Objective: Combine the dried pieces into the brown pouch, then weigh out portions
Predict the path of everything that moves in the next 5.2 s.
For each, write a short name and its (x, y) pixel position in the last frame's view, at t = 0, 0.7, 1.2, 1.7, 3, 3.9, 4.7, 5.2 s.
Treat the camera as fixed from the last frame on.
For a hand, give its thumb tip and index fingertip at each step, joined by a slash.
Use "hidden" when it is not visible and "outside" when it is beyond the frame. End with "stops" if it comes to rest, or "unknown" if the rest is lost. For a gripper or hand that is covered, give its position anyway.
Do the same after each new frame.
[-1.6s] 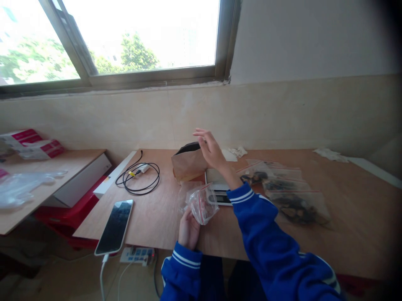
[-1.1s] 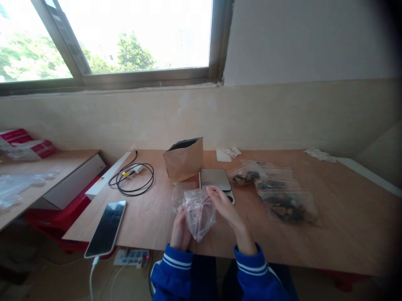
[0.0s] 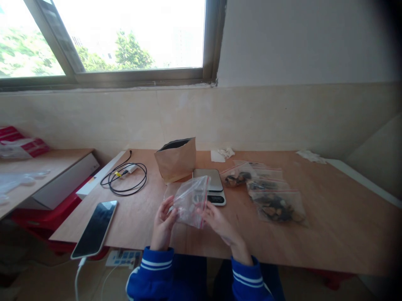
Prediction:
empty clear zip bag: (191, 202) (173, 200) (169, 202) stops
clear zip bag of dried pieces: (237, 176) (237, 176) (237, 176) hidden (190, 207) (192, 222) (199, 226) (204, 221)
left hand: (177, 210)/(173, 198) (165, 208)/(164, 199) (167, 210)/(167, 197) (159, 210)/(164, 202) (185, 209)/(185, 215) (196, 217)/(193, 228) (197, 217)/(195, 228) (183, 214)/(185, 224)
right hand: (202, 208)/(197, 206) (224, 195)/(222, 193) (234, 193)/(233, 188) unknown

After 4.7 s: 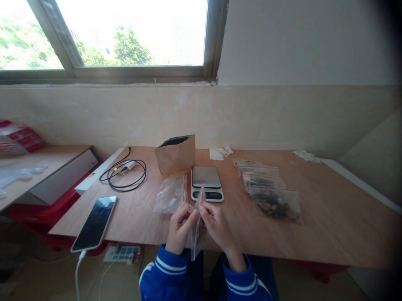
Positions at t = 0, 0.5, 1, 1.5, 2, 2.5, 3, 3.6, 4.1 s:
clear zip bag of dried pieces: (198, 219) (203, 214) (204, 213) (198, 210) (201, 217) (201, 218) (196, 214) (188, 205) (182, 199)
handful of tan and dark dried pieces: hidden hidden hidden hidden hidden hidden (209, 205) (207, 197) (213, 196)
left hand: (195, 211)/(194, 222) (182, 209)/(183, 218) (191, 205)/(207, 201) (183, 202)/(190, 198) (192, 208)/(194, 203) (188, 204)/(192, 202) (186, 202)/(192, 200) (180, 201)/(188, 198) (172, 200)/(180, 193)
right hand: (199, 206)/(202, 219) (221, 199)/(220, 211) (217, 198)/(214, 208) (207, 202)/(202, 196) (195, 211)/(198, 193) (196, 208)/(196, 197) (201, 202)/(199, 192) (207, 196)/(207, 187) (215, 195)/(215, 191)

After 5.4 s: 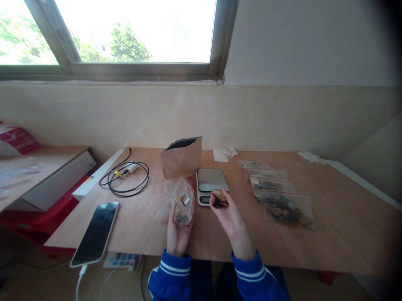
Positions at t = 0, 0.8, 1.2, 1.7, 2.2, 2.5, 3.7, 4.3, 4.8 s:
clear zip bag of dried pieces: (183, 203) (183, 204) (183, 204) (182, 204) (183, 204) (184, 205) (193, 205) (189, 202) (186, 200)
handful of tan and dark dried pieces: (219, 198) (177, 141) (178, 146) (179, 144) (185, 146) (191, 145) hidden hidden hidden
left hand: (177, 207)/(182, 198) (176, 208)/(183, 198) (177, 207)/(182, 198) (177, 207)/(182, 198) (177, 208)/(182, 198) (177, 208)/(183, 198) (184, 210)/(181, 197) stops
right hand: (222, 190)/(222, 190) (173, 141)/(169, 140) (174, 147)/(171, 147) (174, 143)/(177, 143) (180, 143)/(178, 141) (185, 144)/(189, 144) (191, 203)/(187, 199) (189, 210)/(186, 198) (197, 192)/(200, 189)

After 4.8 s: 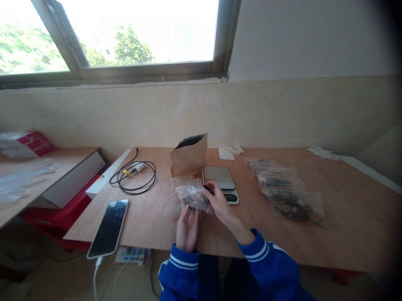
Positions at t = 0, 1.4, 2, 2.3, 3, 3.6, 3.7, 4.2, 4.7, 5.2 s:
clear zip bag of dried pieces: (193, 197) (187, 198) (189, 200) (188, 199) (189, 200) (189, 200) (189, 200) (189, 200) (193, 203) (192, 206)
small bunch of dark dried pieces: (209, 189) hidden (190, 132) (193, 133) (190, 136) (193, 136) (191, 141) hidden hidden hidden
left hand: (189, 206)/(189, 200) (185, 209)/(184, 204) (184, 209)/(183, 205) (184, 209)/(183, 206) (184, 210)/(184, 203) (184, 210)/(183, 203) (184, 210)/(184, 203) (184, 209)/(185, 202) (187, 206)/(188, 197) (188, 208)/(190, 201)

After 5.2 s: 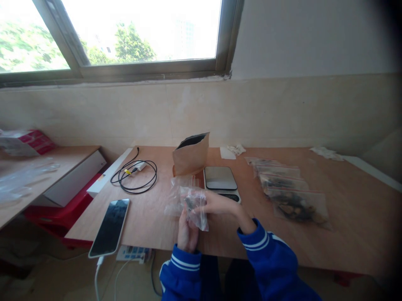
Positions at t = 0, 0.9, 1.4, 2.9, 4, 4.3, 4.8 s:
clear zip bag of dried pieces: (193, 206) (187, 204) (187, 203) (187, 203) (196, 208) (214, 212) (230, 207)
thin dark dried pieces: (193, 201) (199, 189) (199, 129) hidden hidden hidden hidden
left hand: (189, 208)/(192, 201) (181, 207)/(182, 199) (181, 209)/(180, 200) (179, 210)/(179, 205) (185, 206)/(191, 202) (200, 211)/(200, 210) (207, 209)/(206, 206)
right hand: (193, 214)/(184, 202) (197, 196)/(197, 190) (195, 132)/(198, 130) (211, 216)/(206, 214) (214, 157)/(210, 153) (229, 195)/(221, 201) (254, 192)/(247, 195)

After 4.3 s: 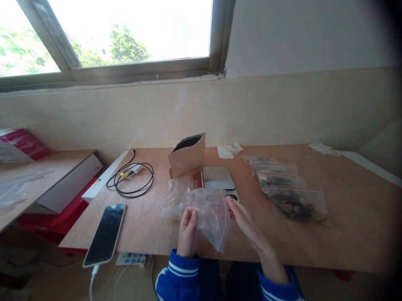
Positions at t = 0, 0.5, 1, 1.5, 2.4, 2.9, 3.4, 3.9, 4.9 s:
clear zip bag of dried pieces: (210, 216) (224, 209) (202, 199) (180, 198) stops
clear zip bag of dried pieces: (299, 204) (299, 204) (299, 204) (303, 204) (291, 205) (250, 229) (229, 219) (235, 228) (237, 220)
left hand: (196, 214)/(197, 214) (203, 212)/(203, 209) (190, 209)/(187, 204) (168, 198)/(163, 190) (169, 191)/(172, 185) (224, 211)/(222, 206) (231, 218)/(224, 216) (230, 216)/(232, 220) unknown
right hand: (226, 197)/(218, 204) (251, 193)/(244, 196) (213, 220)/(209, 211) (274, 206)/(281, 196) (300, 205)/(295, 199) (257, 206)/(250, 200) (232, 212)/(231, 214) (229, 221)/(227, 228) (253, 207)/(252, 215)

